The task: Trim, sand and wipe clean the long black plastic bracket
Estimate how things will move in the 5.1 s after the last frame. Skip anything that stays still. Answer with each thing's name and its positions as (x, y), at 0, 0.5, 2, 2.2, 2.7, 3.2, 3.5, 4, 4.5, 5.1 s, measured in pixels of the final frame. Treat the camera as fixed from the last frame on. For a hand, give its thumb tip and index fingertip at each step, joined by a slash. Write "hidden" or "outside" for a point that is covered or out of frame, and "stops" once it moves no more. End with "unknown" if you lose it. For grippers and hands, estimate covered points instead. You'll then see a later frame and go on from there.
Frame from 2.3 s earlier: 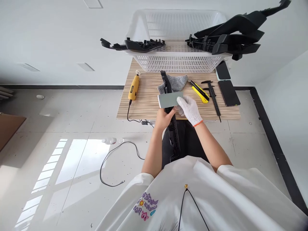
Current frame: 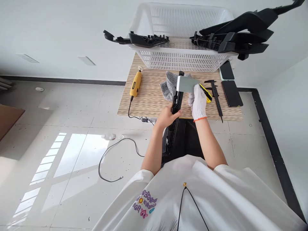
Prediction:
long black plastic bracket: (174, 117) (173, 117) (174, 116) (173, 112) (187, 94) (197, 102) (197, 96) (190, 91) (189, 97) (189, 97)
white and gray sanding block: (188, 85) hidden (191, 92) (169, 96) stops
yellow rotary tool: (136, 83) (136, 83) (136, 83) (136, 83) (136, 83) (136, 84) (136, 83) (133, 95) (159, 73) (169, 79)
left hand: (181, 110)/(178, 111) (180, 110)/(177, 111) (178, 104)/(173, 109) (175, 94)/(170, 100) (188, 85)/(180, 87) (143, 92)/(127, 87) (138, 92)/(133, 89) (136, 108)/(131, 105) (157, 91)/(153, 87) (165, 94)/(162, 88)

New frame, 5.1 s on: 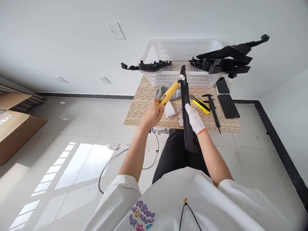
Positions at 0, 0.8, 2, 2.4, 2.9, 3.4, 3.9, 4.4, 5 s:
yellow rotary tool: (168, 94) (169, 99) (172, 120) (171, 128) (170, 135) (170, 147) (168, 162) (169, 163) (171, 150)
left hand: (165, 107)/(162, 102) (164, 111)/(162, 107) (167, 131)/(165, 127) (166, 139)/(164, 135) (165, 147)/(164, 143) (164, 159)/(163, 154) (162, 175)/(162, 170) (163, 176)/(162, 172) (167, 162)/(165, 160)

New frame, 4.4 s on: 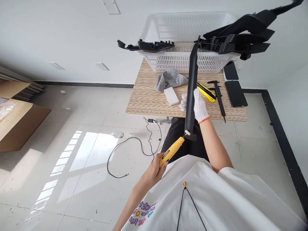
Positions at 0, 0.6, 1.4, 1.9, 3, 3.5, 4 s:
yellow rotary tool: (172, 150) (174, 138) (176, 118) (180, 99) (183, 72) (179, 94) (175, 119)
left hand: (166, 162)/(166, 158) (170, 149)/(169, 147) (174, 130)/(171, 128) (179, 111)/(175, 110) (184, 83)/(179, 85) (177, 105)/(173, 105) (171, 128)/(169, 128)

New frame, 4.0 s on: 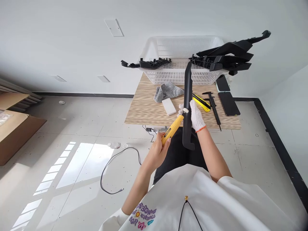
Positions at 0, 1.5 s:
yellow rotary tool: (173, 128) (142, 107)
left hand: (169, 138)/(167, 138) (145, 113)/(140, 114)

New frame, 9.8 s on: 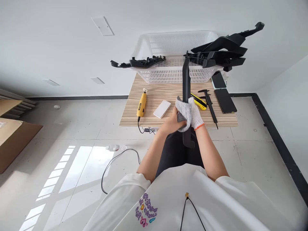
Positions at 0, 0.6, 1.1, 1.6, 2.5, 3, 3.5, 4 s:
gray knitted cloth: (184, 114) (184, 119) (185, 123) (184, 124) (183, 134) (183, 135) (179, 142) (184, 143)
left hand: (186, 122)/(182, 109) (183, 119)/(180, 123) (183, 124)/(182, 125) (184, 125)/(183, 126) (181, 135)/(183, 142) (187, 142)/(189, 142) (181, 136)/(185, 140) (190, 143)/(187, 138)
right hand: (190, 97)/(182, 104) (193, 95)/(188, 106) (196, 95)/(187, 107) stops

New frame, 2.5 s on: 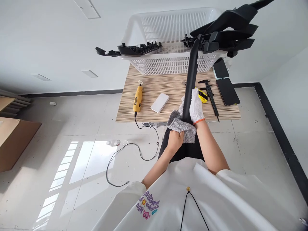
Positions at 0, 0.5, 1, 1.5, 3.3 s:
long black plastic bracket: (190, 89) (189, 88) (189, 89) (189, 90) (179, 111)
gray knitted cloth: (183, 128) (183, 130) (179, 136) (185, 138) (177, 145)
left hand: (181, 129)/(183, 136) (188, 136)/(190, 136) (181, 131)/(185, 134) (190, 137)/(187, 132) (167, 135)/(174, 141)
right hand: (198, 86)/(184, 99) (197, 86)/(185, 99) (196, 86)/(185, 99) (199, 86)/(185, 99) (180, 119)/(180, 117)

